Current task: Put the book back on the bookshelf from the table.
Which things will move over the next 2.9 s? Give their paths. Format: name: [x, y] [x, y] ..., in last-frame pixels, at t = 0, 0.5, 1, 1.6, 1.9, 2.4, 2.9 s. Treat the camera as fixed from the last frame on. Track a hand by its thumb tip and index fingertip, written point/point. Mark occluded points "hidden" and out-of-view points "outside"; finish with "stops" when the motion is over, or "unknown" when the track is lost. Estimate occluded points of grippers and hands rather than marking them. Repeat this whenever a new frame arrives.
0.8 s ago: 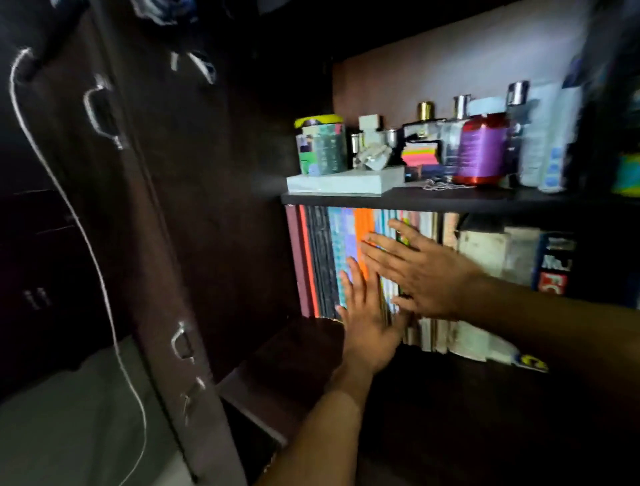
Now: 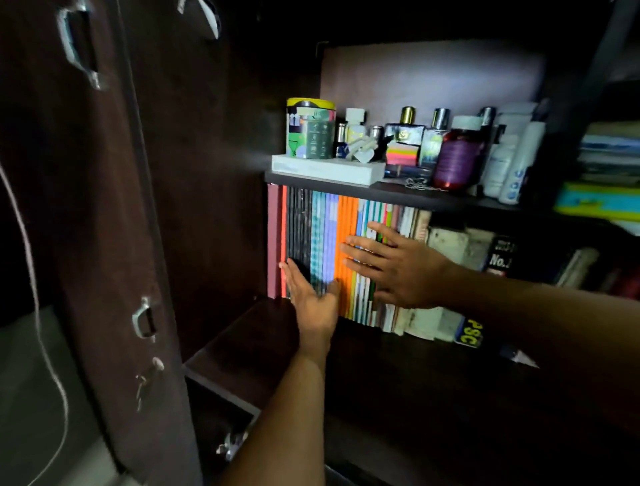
left hand: [336, 280]/[290, 260] [390, 298]/[331, 247] [492, 324]/[506, 269] [508, 371]/[537, 316] [574, 394]/[601, 336] [625, 394]/outside outside
right hand: [372, 289]/[344, 251] [442, 317]/[411, 273] [530, 334]/[519, 276] [545, 366]/[559, 303] outside outside outside

